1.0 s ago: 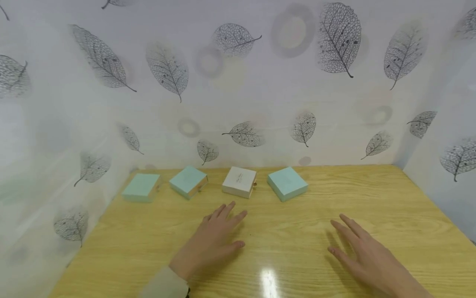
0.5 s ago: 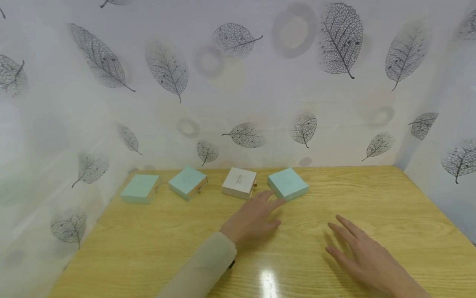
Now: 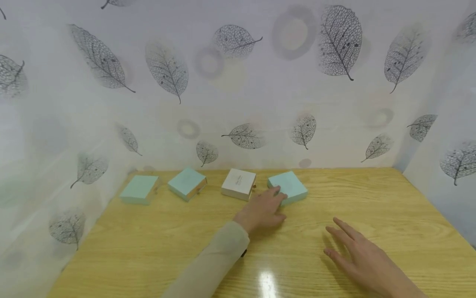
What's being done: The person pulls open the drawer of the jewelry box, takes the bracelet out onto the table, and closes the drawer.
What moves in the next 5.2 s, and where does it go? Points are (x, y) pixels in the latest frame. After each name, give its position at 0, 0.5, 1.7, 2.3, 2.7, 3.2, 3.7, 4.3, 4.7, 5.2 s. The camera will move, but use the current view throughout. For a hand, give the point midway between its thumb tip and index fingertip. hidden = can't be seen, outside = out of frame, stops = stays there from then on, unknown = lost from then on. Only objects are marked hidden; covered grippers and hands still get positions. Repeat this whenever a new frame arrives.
light blue jewelry box: (288, 187) (281, 208) (273, 222) (262, 229) (258, 230) stops
left hand: (286, 206) (276, 230) (271, 228) (260, 236) (264, 237) stops
right hand: (326, 241) (324, 241) (295, 223) (276, 227) (273, 230) (272, 229) (272, 227) (273, 226) (277, 226) (279, 226)

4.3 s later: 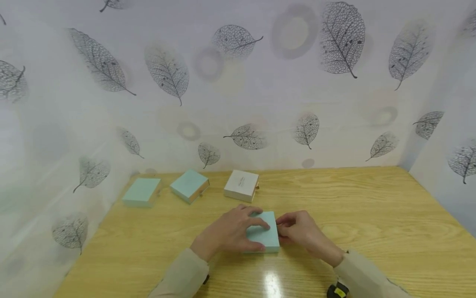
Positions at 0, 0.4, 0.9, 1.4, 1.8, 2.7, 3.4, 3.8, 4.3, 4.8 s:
black-lined jewelry box drawer: hidden (278, 231) (279, 230) (280, 231) (282, 231) (284, 231) (286, 231) stops
right hand: (276, 228) (281, 228) (282, 227) (285, 227) (286, 227) (293, 226) (297, 226) stops

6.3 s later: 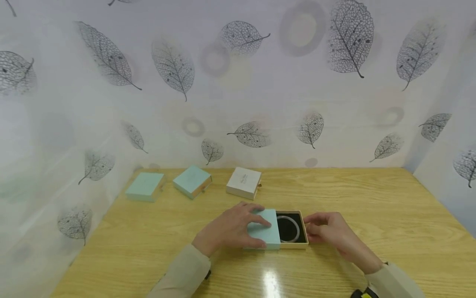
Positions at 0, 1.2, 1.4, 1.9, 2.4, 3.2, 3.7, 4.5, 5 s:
pale bangle bracelet: (287, 228) (296, 229) (298, 229) (298, 229) (298, 229) (301, 227) (310, 216) (335, 205) (338, 202)
right hand: (306, 227) (317, 228) (319, 228) (312, 219) (306, 227) (309, 221) (321, 212) (346, 201) (349, 198)

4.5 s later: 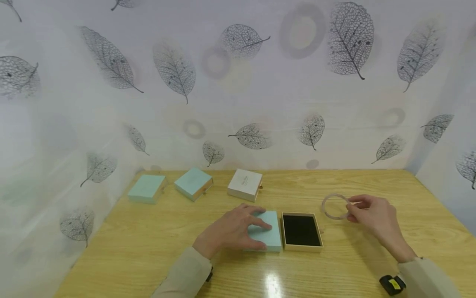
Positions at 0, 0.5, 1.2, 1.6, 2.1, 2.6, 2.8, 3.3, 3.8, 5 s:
pale bangle bracelet: (336, 207) (340, 204) (340, 192) (343, 186) stops
right hand: (348, 203) (350, 200) (351, 189) (354, 185) (356, 186) (357, 186) (357, 186) (337, 202) (319, 224) (315, 229)

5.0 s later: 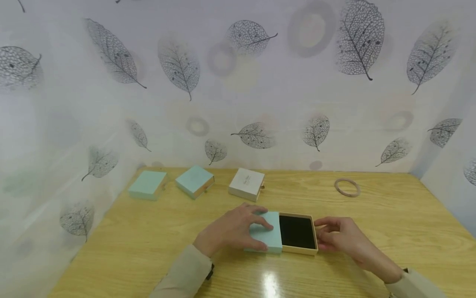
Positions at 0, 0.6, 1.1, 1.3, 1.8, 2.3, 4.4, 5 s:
black-lined jewelry box drawer: (297, 233) (297, 233) (297, 233) (296, 232) (296, 232) (295, 232) (288, 232) (287, 232)
right hand: (317, 231) (316, 231) (315, 229) (314, 229) (313, 229) (312, 228) (297, 228) (294, 228)

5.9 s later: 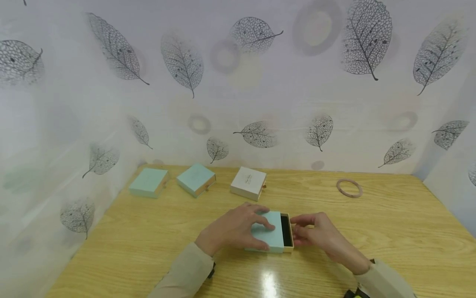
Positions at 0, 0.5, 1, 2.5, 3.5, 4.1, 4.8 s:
light blue jewelry box: (266, 231) (266, 231) hidden (271, 228) (299, 203) (309, 195) (309, 194)
right hand: (292, 227) (289, 227) (284, 226) (314, 228) (334, 226) (339, 227) (339, 230)

